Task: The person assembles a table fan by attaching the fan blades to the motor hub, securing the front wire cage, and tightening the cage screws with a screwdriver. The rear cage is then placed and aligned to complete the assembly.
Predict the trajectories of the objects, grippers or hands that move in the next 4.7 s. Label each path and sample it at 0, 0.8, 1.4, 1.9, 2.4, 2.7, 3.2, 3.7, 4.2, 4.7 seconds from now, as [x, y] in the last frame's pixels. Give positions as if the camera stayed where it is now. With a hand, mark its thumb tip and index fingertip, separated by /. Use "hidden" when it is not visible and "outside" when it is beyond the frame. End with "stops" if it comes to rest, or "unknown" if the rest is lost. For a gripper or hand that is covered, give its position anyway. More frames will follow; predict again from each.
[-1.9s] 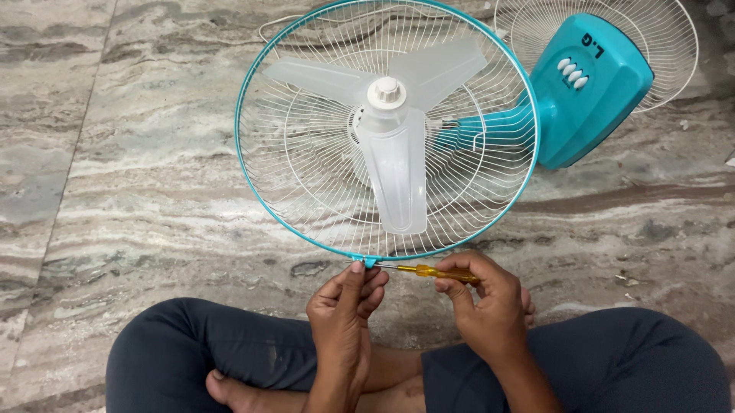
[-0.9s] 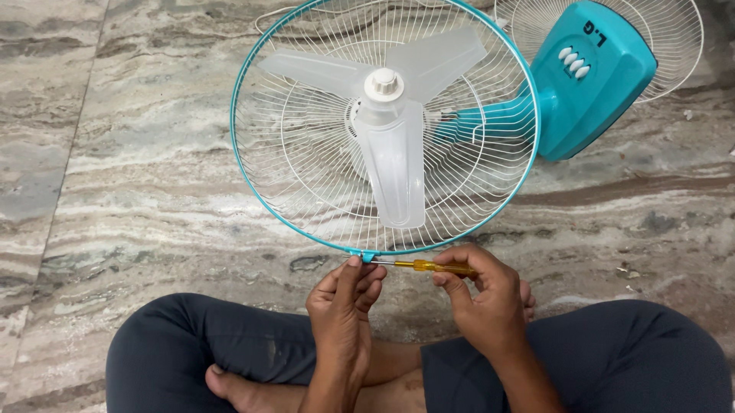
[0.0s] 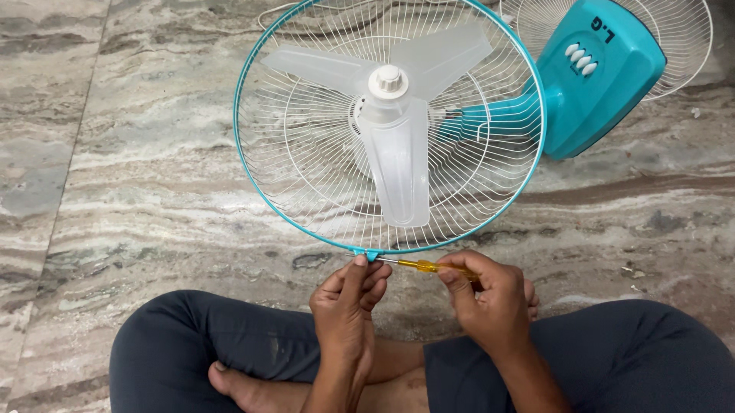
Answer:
left hand: [359, 261]/[372, 261] [362, 263]/[374, 262] [362, 265]/[374, 262] [363, 265]/[374, 263] [363, 264]/[374, 262] [361, 263]/[373, 261] [355, 257]/[369, 261] [360, 259]/[371, 261] [354, 258]/[368, 259] [385, 265]/[362, 231]
right hand: [439, 268]/[439, 263] [439, 260]/[449, 287] [435, 268]/[444, 261] [444, 265]/[443, 267] [448, 264]/[443, 263] [443, 258]/[439, 260] [434, 283]/[437, 259] [436, 267]/[436, 252] [431, 274]/[434, 258] [434, 272]/[430, 252]

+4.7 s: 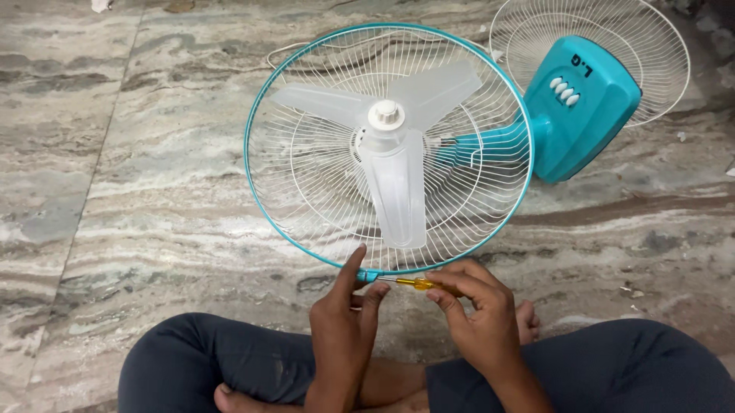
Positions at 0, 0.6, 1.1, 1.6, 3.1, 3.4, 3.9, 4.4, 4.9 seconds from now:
yellow-handled screwdriver: [424, 285] [521, 256] [468, 264] [452, 264] [434, 292] [435, 292] [452, 290] [440, 267] [419, 276]
teal-rimmed wire cage of the table fan: [388, 148] [385, 155] [386, 155] [389, 160] [394, 167] [391, 168] [395, 173] [399, 170] [389, 157]
left hand: [385, 285]/[363, 253] [381, 284]/[373, 273] [387, 294]/[378, 271] [377, 284]/[366, 280] [263, 112]/[267, 113] [262, 110]/[263, 109] [265, 114]/[267, 118] [262, 107]/[267, 116] [240, 167]/[224, 174]
right hand: [432, 292]/[428, 273] [503, 253]/[498, 265] [449, 272]/[467, 265] [472, 261]/[461, 259] [458, 279]/[452, 275] [440, 282]/[448, 279] [451, 282]/[460, 280] [434, 280]/[441, 270] [426, 288]/[427, 266]

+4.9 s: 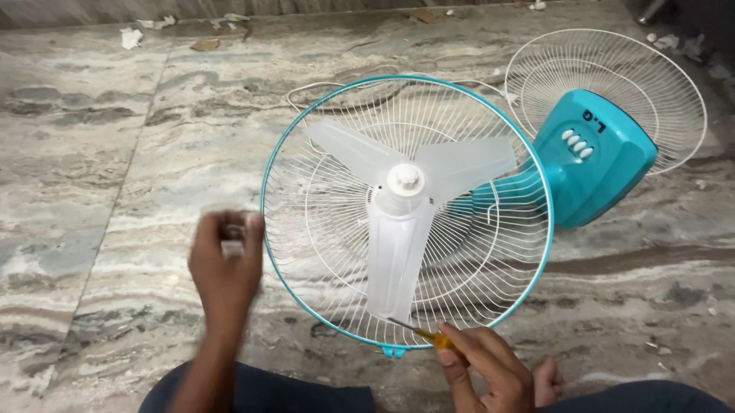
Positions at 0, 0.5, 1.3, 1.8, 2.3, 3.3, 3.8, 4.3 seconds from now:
yellow-handled screwdriver: [436, 338] [469, 360] [457, 361] [453, 355] [453, 356] [451, 355] stops
left hand: [259, 222]/[244, 227] [381, 342]/[393, 351] stops
right hand: [444, 353]/[444, 327] [487, 358]/[480, 359] [471, 361]/[458, 357] [469, 355]/[456, 353] [468, 356]/[457, 352] [454, 360]/[451, 349] [460, 362]/[450, 345] [454, 359]/[446, 345]

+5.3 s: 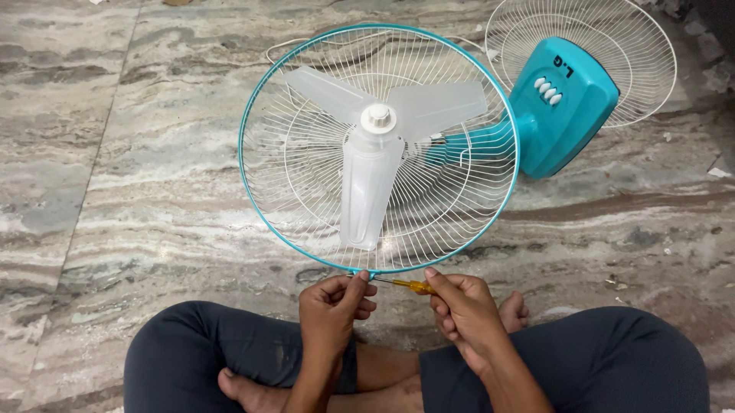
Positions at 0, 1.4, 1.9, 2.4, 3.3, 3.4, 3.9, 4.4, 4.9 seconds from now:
yellow-handled screwdriver: [420, 287] [424, 283] [428, 284] [427, 286] [426, 285] [427, 284] [425, 289] [429, 283] [450, 283]
left hand: [362, 274]/[369, 287] [363, 275]/[373, 290] [366, 279]/[376, 292] [365, 279]/[375, 291] [364, 277]/[374, 291] [366, 277]/[375, 290] [364, 274]/[374, 288] [365, 275]/[375, 287] [342, 271]/[345, 295]
right hand: [432, 271]/[435, 298] [426, 284]/[433, 266] [439, 283]/[441, 275] [434, 288]/[450, 275] [437, 291]/[452, 273] [436, 292]/[448, 273] [429, 292]/[454, 266] [434, 287]/[448, 274] [462, 286]/[470, 268]

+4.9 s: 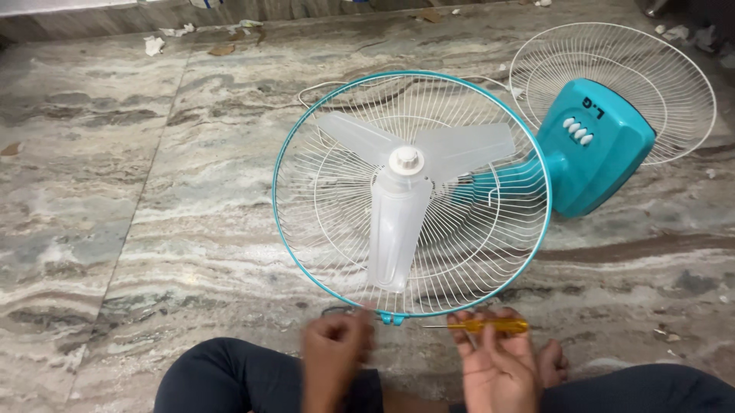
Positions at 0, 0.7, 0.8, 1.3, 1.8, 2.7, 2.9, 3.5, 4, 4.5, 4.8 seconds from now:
yellow-handled screwdriver: [477, 326] [461, 332] [463, 338] [468, 346] [470, 350] [504, 341] [499, 337] [442, 343] [441, 343] [468, 336] [472, 336]
left hand: [365, 310]/[369, 334] [276, 177]/[274, 173] [276, 179]/[274, 176] [276, 163]/[276, 176] [280, 165]/[275, 178] [277, 196]/[272, 184] [285, 191]/[270, 184] [361, 333]/[366, 316] [352, 320]/[372, 308] [347, 319]/[361, 304] [348, 322]/[363, 301]
right hand: [489, 329]/[497, 311] [475, 316]/[472, 304] [474, 316]/[471, 299] [458, 316]/[470, 299] [456, 317]/[475, 314] [459, 318]/[492, 319] [449, 317]/[484, 319] [445, 334]/[433, 317] [444, 329]/[435, 311] [466, 323]/[456, 306] [457, 315]/[457, 303]

